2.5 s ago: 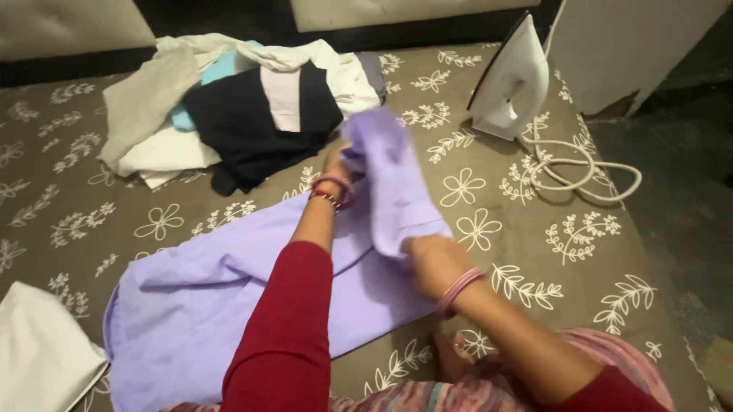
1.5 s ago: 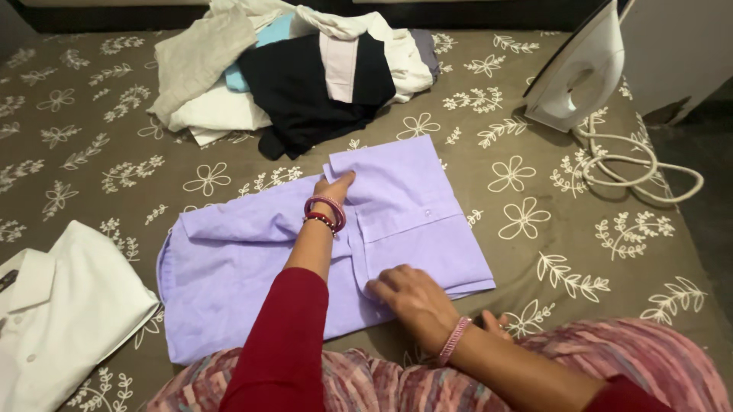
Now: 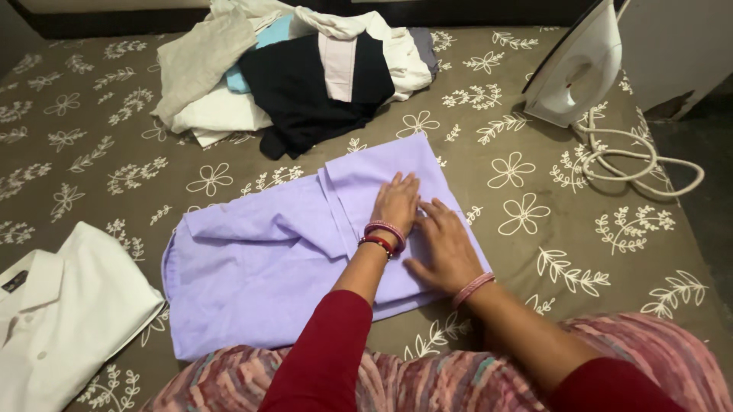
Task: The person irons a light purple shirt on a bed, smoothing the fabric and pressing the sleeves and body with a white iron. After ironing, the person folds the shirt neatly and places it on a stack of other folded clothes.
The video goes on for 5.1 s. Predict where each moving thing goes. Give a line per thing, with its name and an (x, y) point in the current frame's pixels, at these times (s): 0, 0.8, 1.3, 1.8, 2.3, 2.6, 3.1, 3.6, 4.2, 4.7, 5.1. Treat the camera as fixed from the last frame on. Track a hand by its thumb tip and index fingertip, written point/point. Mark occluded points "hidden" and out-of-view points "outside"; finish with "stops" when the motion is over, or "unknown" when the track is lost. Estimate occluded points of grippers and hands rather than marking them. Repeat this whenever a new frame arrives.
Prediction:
white clothes iron: (576, 66) (576, 66) (581, 53) (499, 146) (458, 205) (439, 161) (467, 175) (495, 196) (470, 226) (398, 243) (360, 184)
left hand: (417, 197)/(416, 177) (447, 225)/(437, 191) (456, 236)/(410, 172) (437, 259)/(394, 189) (423, 282)/(373, 210) (421, 282)/(370, 210) (423, 271)/(370, 210) (393, 226)/(355, 224) (368, 224)/(361, 233) (333, 213)/(328, 213) (324, 216)/(319, 216)
right hand: (409, 260)/(419, 216) (488, 179)/(484, 167) (582, 89)/(608, 74) (507, 129)/(509, 115) (461, 184)/(454, 156) (439, 135)/(435, 110) (475, 153)/(483, 124) (501, 174)/(503, 139) (469, 199)/(467, 168) (391, 218)/(386, 188) (349, 162)/(342, 138)

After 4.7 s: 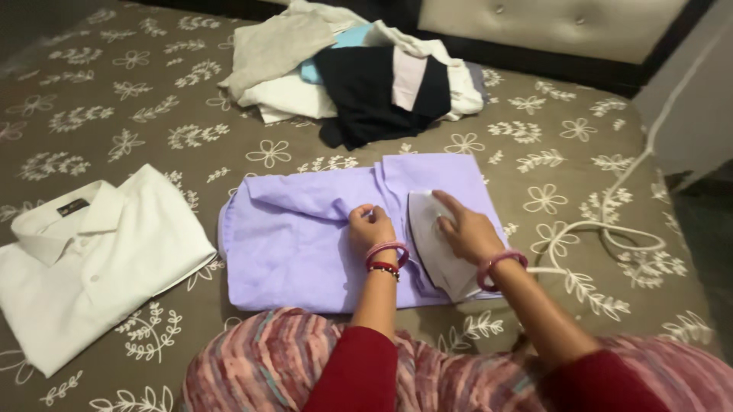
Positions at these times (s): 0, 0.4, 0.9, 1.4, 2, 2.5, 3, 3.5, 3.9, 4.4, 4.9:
light purple shirt: (349, 235) (349, 235) (349, 235) (349, 235) (349, 235) (349, 235) (349, 235) (367, 228) (387, 222) (432, 217) (379, 218)
white clothes iron: (443, 243) (403, 184) (443, 255) (598, 176) (620, 145) (616, 139) (605, 137) stops
left hand: (376, 209)/(370, 209) (362, 212)/(356, 212) (371, 204)/(359, 201) (463, 238)/(457, 208) (474, 260)/(458, 217) (474, 260)/(458, 217) (445, 245)/(431, 208) (421, 210)/(391, 195) (431, 205)/(412, 195) (406, 180)/(435, 183) (338, 203)/(335, 202)
right hand: (439, 219)/(436, 192) (402, 164)/(396, 142) (434, 225)/(425, 196) (588, 167)/(584, 157) (579, 191)/(590, 172) (579, 182)/(593, 167) (570, 205)/(599, 199) (479, 208)/(492, 207) (504, 177)/(500, 179) (477, 156)/(484, 140) (332, 259)/(334, 219)

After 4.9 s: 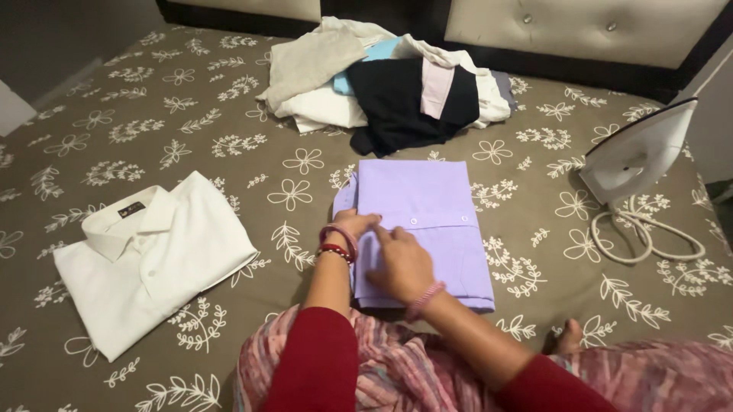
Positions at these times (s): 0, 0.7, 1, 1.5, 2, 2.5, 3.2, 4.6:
light purple shirt: (417, 232) (420, 237) (425, 233) (493, 110) (482, 212) (482, 226) (477, 251) (477, 244)
left hand: (377, 215)/(374, 215) (378, 234)/(340, 236) (385, 233)/(357, 228) (376, 185)/(410, 186) (432, 213)/(404, 205) (433, 246)/(417, 242) (410, 202)/(405, 208) (408, 201)/(407, 182)
right hand: (372, 269)/(375, 231) (464, 223)/(468, 230) (460, 220)/(461, 209) (500, 169)/(486, 156) (511, 243)/(509, 226) (551, 263)/(557, 253) (524, 198)/(530, 214) (535, 211)/(544, 208)

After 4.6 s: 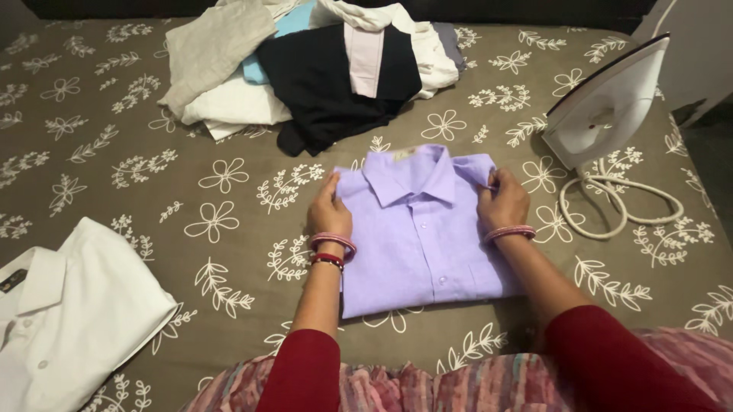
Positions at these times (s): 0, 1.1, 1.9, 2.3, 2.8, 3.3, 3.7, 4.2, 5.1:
white clothes iron: (605, 106) (605, 106) (616, 91) (529, 198) (491, 283) (507, 196) (508, 246) (532, 170) (468, 284)
left hand: (339, 196)/(334, 173) (427, 238)/(423, 218) (470, 260)/(443, 200) (444, 235)/(438, 208) (440, 254)/(430, 220) (442, 257)/(427, 220) (444, 259)/(427, 220) (447, 258)/(430, 218) (410, 251)/(387, 216)
right hand: (483, 183)/(493, 178) (441, 227)/(438, 215) (592, 130)/(612, 120) (537, 164)/(535, 138) (480, 234)/(475, 204) (508, 157)/(507, 134) (513, 204)/(509, 178) (552, 131)/(558, 107) (460, 231)/(451, 203)

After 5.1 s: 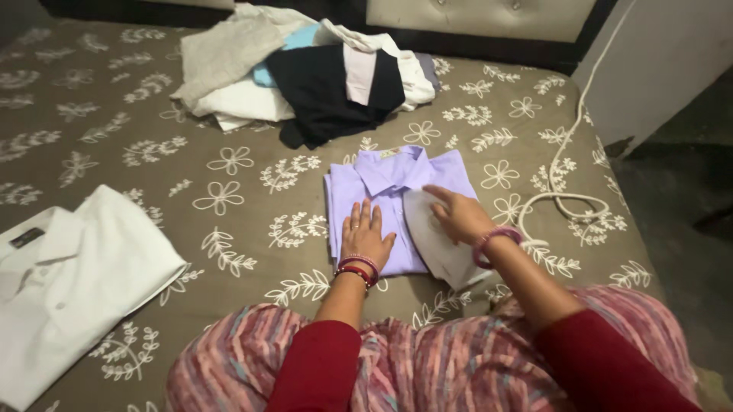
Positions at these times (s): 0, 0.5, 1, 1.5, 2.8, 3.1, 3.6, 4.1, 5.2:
white clothes iron: (441, 237) (401, 262) (359, 203) (361, 236) (356, 205) (367, 226) (455, 220) (463, 196) (402, 173)
left hand: (392, 233)/(373, 204) (327, 213)/(318, 207) (311, 208)/(316, 206) (306, 201)/(312, 199) (292, 180)/(301, 178) (291, 181)/(299, 177) (390, 204)/(385, 194) (416, 239)/(391, 208) (398, 230)/(370, 207)
right hand: (434, 208)/(427, 187) (387, 236)/(384, 206) (341, 174)/(337, 155) (337, 209)/(331, 190) (336, 175)/(336, 157) (342, 199)/(339, 179) (447, 196)/(447, 168) (462, 167)/(462, 151) (380, 142)/(373, 129)

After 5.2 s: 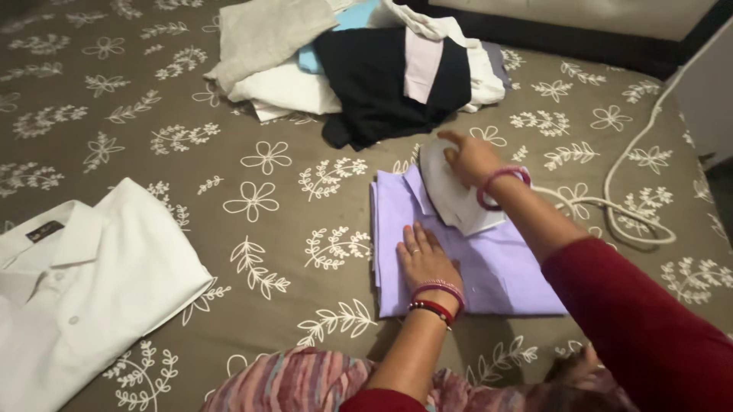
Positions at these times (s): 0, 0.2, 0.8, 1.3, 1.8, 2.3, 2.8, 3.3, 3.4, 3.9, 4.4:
light purple shirt: (464, 243) (464, 243) (464, 243) (464, 243) (464, 243) (464, 243) (479, 247) (489, 249) (480, 256) (230, 250) (2, 317)
white clothes iron: (458, 187) (460, 197) (507, 221) (615, 182) (602, 138) (606, 133) (603, 140) (603, 140) hidden hidden hidden
left hand: (453, 260)/(422, 228) (451, 261)/(421, 229) (456, 255)/(408, 220) (436, 244)/(391, 210) (420, 237)/(376, 207) (412, 232)/(369, 204) (407, 234)/(387, 238) (417, 238)/(405, 232) (405, 242)/(391, 231) (136, 278)/(125, 240) outside
right hand: (446, 155)/(438, 137) (450, 164)/(441, 147) (503, 195)/(493, 173) (660, 174)/(672, 145) (612, 178)/(620, 159) (617, 178)/(659, 157) (542, 226)/(558, 234) (547, 231)/(541, 233) (538, 228)/(534, 229) (307, 205)/(299, 187) (96, 252)/(93, 227)

